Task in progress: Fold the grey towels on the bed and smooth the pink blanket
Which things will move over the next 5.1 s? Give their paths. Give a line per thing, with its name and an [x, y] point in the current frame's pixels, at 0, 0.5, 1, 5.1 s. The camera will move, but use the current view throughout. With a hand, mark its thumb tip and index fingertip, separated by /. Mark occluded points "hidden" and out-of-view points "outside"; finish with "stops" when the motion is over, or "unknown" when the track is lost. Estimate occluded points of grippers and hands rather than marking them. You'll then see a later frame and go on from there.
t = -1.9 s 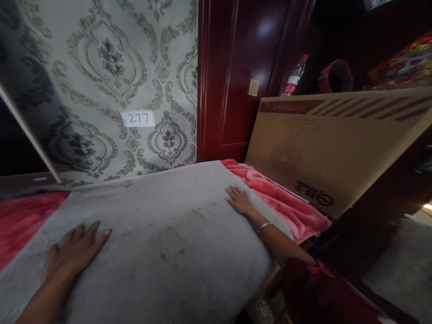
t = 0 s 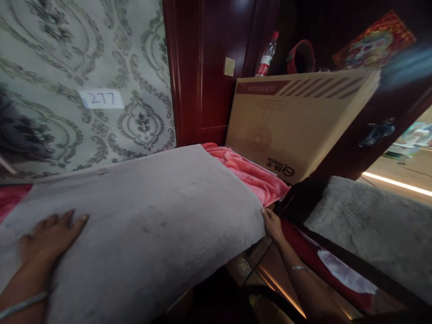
grey plush towel: [138, 214] [147, 232] [153, 230] [146, 206]
left hand: [81, 214]/[68, 212] [83, 221]/[71, 218] [28, 303]/[18, 280] unknown
right hand: [261, 209]/[261, 215] [252, 209]/[248, 198] [121, 304]/[111, 272] [263, 205]/[260, 201]

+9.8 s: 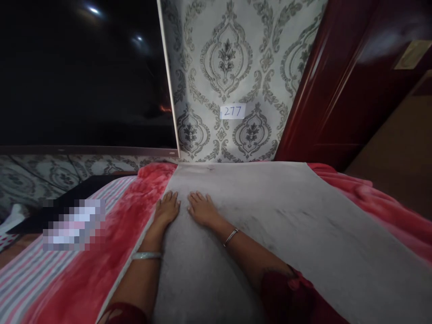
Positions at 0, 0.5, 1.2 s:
left hand: [178, 201]/[177, 194] [174, 200]/[175, 195] [163, 203]/[168, 197]
right hand: [187, 207]/[187, 197] [246, 202]/[248, 193] [189, 203]/[192, 193]

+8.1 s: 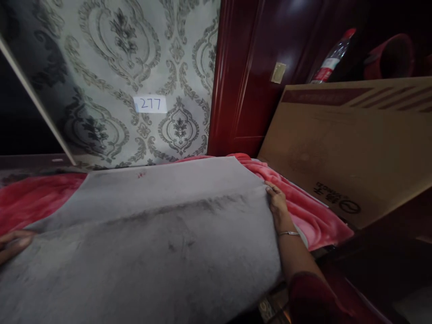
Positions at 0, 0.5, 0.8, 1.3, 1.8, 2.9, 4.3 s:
grey plush towel: [165, 229] [165, 226] [167, 226] [174, 233] [175, 234] [167, 234] [162, 286]
right hand: [265, 186]/[263, 182] [264, 186]/[261, 183] [257, 190]/[253, 184] [249, 193]/[246, 194] [250, 193]/[248, 193] [249, 192]/[246, 193] [284, 148]/[285, 149]

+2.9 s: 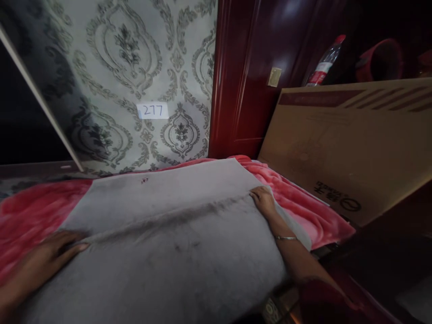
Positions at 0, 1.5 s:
grey plush towel: [172, 236] [171, 284]
left hand: [84, 242]/[83, 243] outside
right hand: [251, 192]/[248, 194] [282, 149]/[283, 150]

